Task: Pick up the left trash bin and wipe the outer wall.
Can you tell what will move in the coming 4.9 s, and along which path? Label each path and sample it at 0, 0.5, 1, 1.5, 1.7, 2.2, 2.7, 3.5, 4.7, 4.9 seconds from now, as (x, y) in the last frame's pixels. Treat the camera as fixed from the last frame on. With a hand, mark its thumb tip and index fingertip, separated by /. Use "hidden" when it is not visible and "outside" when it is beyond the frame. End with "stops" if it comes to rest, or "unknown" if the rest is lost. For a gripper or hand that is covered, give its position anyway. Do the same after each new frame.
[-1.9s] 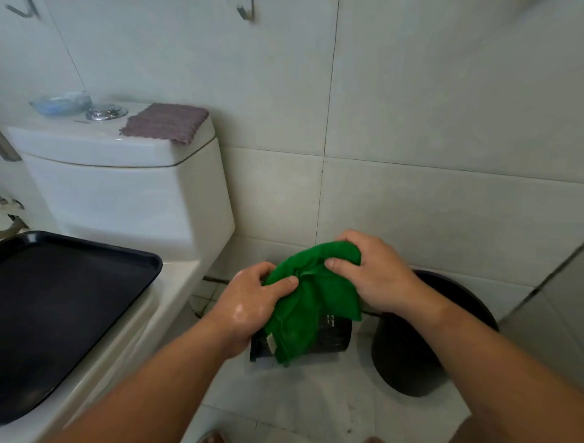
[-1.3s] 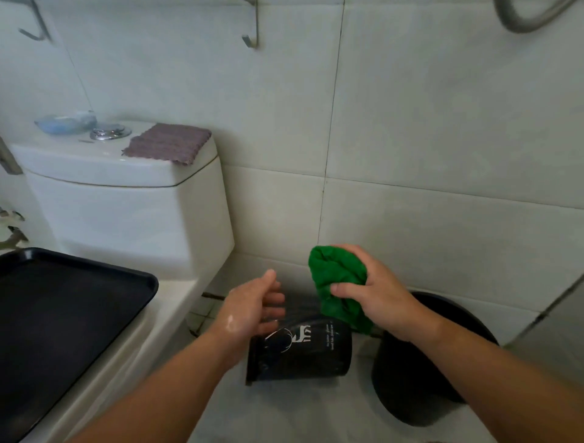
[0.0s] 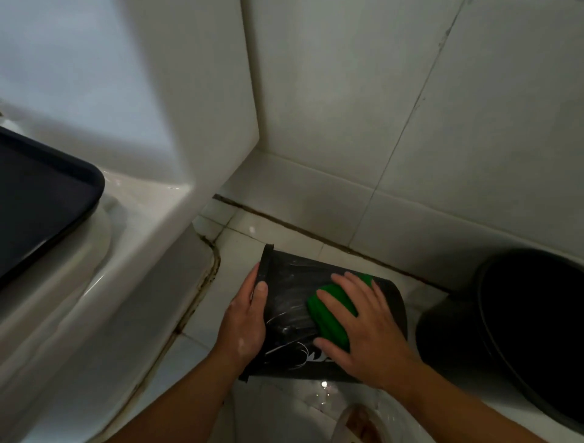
green cleaning cloth: (336, 311) (287, 282) (282, 296) (280, 280) (283, 302) (289, 302) (292, 313) (386, 299) (283, 288) (293, 298)
black trash bin with white deer logo: (319, 318) (313, 307) (311, 303) (307, 305) (307, 305) (308, 306) (315, 310) (318, 307) (309, 302) (313, 304)
left hand: (261, 280)/(267, 261) (252, 280)/(257, 261) (248, 278)/(256, 261) (249, 278)/(256, 262) (250, 280)/(258, 265) (247, 275)/(253, 260) (247, 273)/(257, 259) (256, 260)/(268, 252) (252, 266)/(268, 257) (252, 265)/(264, 253)
right hand: (315, 340)/(321, 293) (274, 294)/(278, 267) (270, 312)/(266, 284) (275, 290)/(268, 266) (278, 317)/(267, 291) (284, 316)/(280, 284) (280, 333)/(280, 297) (379, 299)/(389, 278) (276, 300)/(268, 276) (290, 315)/(287, 282)

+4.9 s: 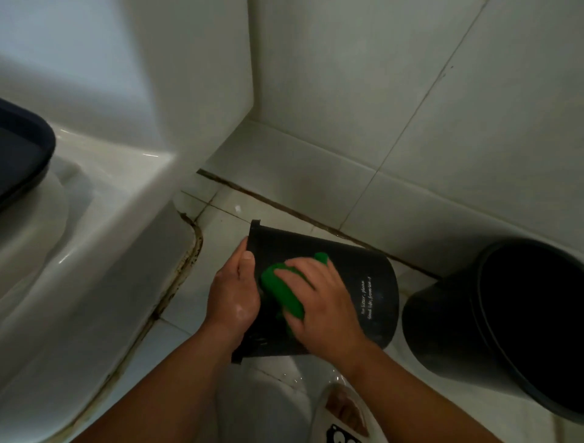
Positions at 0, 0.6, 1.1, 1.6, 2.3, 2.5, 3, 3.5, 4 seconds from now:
green cleaning cloth: (287, 286) (298, 297) (362, 249) (302, 267) (273, 291) (279, 298) (315, 277) (280, 282) (387, 290)
left hand: (243, 249)/(255, 236) (239, 253)/(260, 244) (240, 272)/(245, 247) (243, 265)/(246, 243) (239, 256)/(259, 249) (241, 258)/(262, 254) (239, 260)/(255, 247) (238, 256)/(259, 252) (244, 253)/(260, 244)
right hand: (283, 304)/(281, 268) (289, 314)/(291, 277) (357, 243)/(367, 236) (294, 257)/(292, 231) (261, 304)/(251, 284) (269, 312)/(256, 293) (306, 271)/(313, 248) (262, 297)/(272, 267) (376, 275)/(391, 257)

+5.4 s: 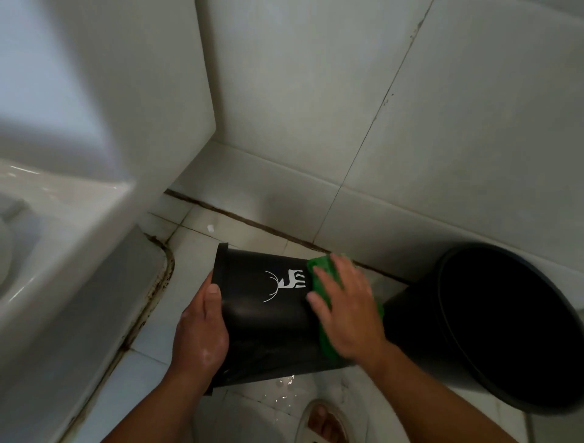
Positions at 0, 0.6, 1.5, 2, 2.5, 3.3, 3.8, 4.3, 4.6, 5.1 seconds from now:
green cleaning cloth: (328, 301) (323, 302) (292, 309) (252, 299) (259, 302) (298, 290) (262, 286) (253, 292) (336, 295) (337, 300)
black trash bin with white deer logo: (287, 316) (285, 317) (284, 329) (291, 321) (294, 323) (293, 313) (294, 315) (294, 317) stops
left hand: (210, 280)/(228, 277) (210, 277)/(229, 278) (214, 288)/(224, 271) (213, 280)/(224, 267) (215, 279)/(234, 272) (216, 291)/(229, 277) (218, 288)/(239, 291) (216, 283)/(241, 283) (218, 284)/(229, 271) (217, 274)/(237, 276)
right hand: (309, 293)/(317, 266) (300, 305)/(305, 277) (290, 264)/(286, 271) (227, 306)/(229, 281) (228, 318)/(230, 288) (285, 265)/(292, 266) (238, 282)/(242, 269) (243, 290)/(243, 269) (336, 283)/(336, 271) (336, 287)/(333, 272)

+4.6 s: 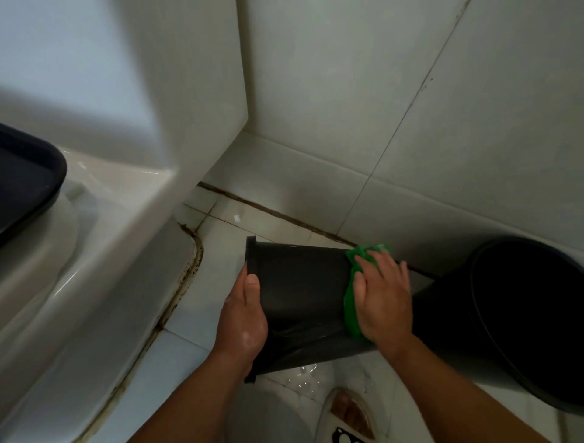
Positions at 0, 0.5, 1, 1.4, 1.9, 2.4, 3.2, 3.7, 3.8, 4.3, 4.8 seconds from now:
green cleaning cloth: (363, 285) (363, 290) (305, 297) (357, 286) (294, 271) (301, 273) (319, 287) (374, 296) (342, 294) (362, 287) (306, 275)
left hand: (250, 269)/(259, 257) (248, 260)/(267, 263) (243, 264)/(262, 266) (244, 267)/(251, 253) (246, 272)/(254, 265) (251, 267)/(261, 267) (248, 266)/(267, 268) (248, 261)/(263, 262) (247, 262)/(261, 262) (250, 254)/(269, 258) (251, 271)/(258, 257)
right hand: (364, 273)/(362, 262) (363, 277)/(359, 263) (271, 304)/(277, 275) (361, 258)/(359, 254) (271, 259)/(274, 253) (291, 241)/(291, 250) (287, 299)/(293, 273) (372, 285)/(374, 270) (317, 297)/(322, 274) (365, 269)/(361, 258) (288, 251)/(289, 249)

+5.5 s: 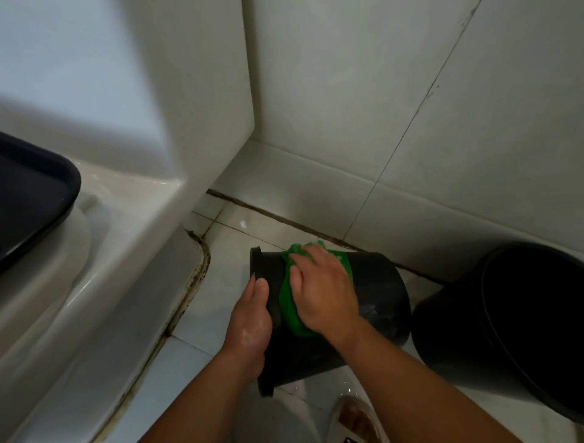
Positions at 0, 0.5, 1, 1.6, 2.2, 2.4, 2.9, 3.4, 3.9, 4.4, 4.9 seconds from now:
green cleaning cloth: (308, 288) (349, 294) (301, 308) (364, 298) (300, 305) (297, 310) (294, 311) (312, 305) (358, 309) (360, 311) (294, 314)
black trash bin with white deer logo: (330, 312) (323, 316) (332, 317) (320, 304) (329, 311) (330, 312) (329, 313) (326, 315) (316, 316) (316, 316) (325, 317)
left hand: (263, 277)/(272, 272) (260, 271)/(272, 271) (256, 278)/(277, 276) (259, 278)/(263, 268) (255, 271)/(273, 272) (254, 274)/(275, 270) (253, 272)/(274, 270) (251, 273)/(266, 271) (252, 269)/(259, 266) (253, 266)/(266, 267) (249, 266)/(271, 274)
right hand: (296, 266)/(294, 259) (341, 285)/(339, 266) (273, 345)/(270, 308) (363, 267)/(364, 261) (270, 311)/(267, 280) (272, 308)/(269, 282) (270, 316)/(269, 283) (290, 308)/(292, 282) (371, 280)/(377, 264) (349, 301)/(356, 273) (276, 325)/(278, 285)

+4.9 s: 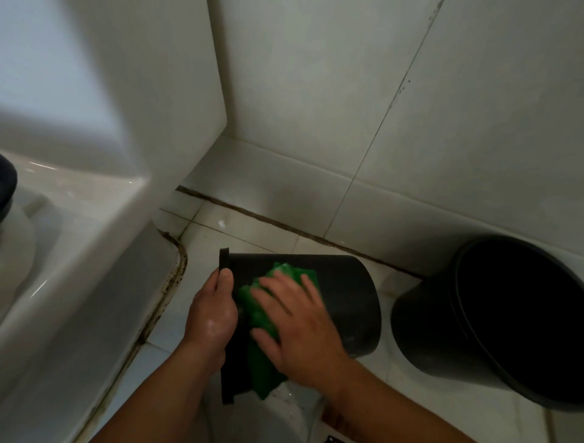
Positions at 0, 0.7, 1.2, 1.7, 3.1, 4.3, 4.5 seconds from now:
green cleaning cloth: (272, 315) (321, 292) (303, 297) (279, 285) (302, 292) (302, 307) (349, 293)
black trash bin with white deer logo: (304, 316) (297, 316) (296, 315) (300, 304) (301, 315) stops
left hand: (224, 267)/(247, 275) (226, 262)/(242, 267) (225, 262)/(240, 266) (230, 273)/(242, 262) (232, 271)/(251, 276) (231, 260)/(248, 268) (228, 259)/(247, 266)
right hand: (253, 327)/(255, 286) (315, 290)/(316, 262) (293, 289)/(299, 248) (268, 284)/(272, 271) (295, 266)/(297, 271) (289, 301)/(296, 278) (343, 267)/(344, 271)

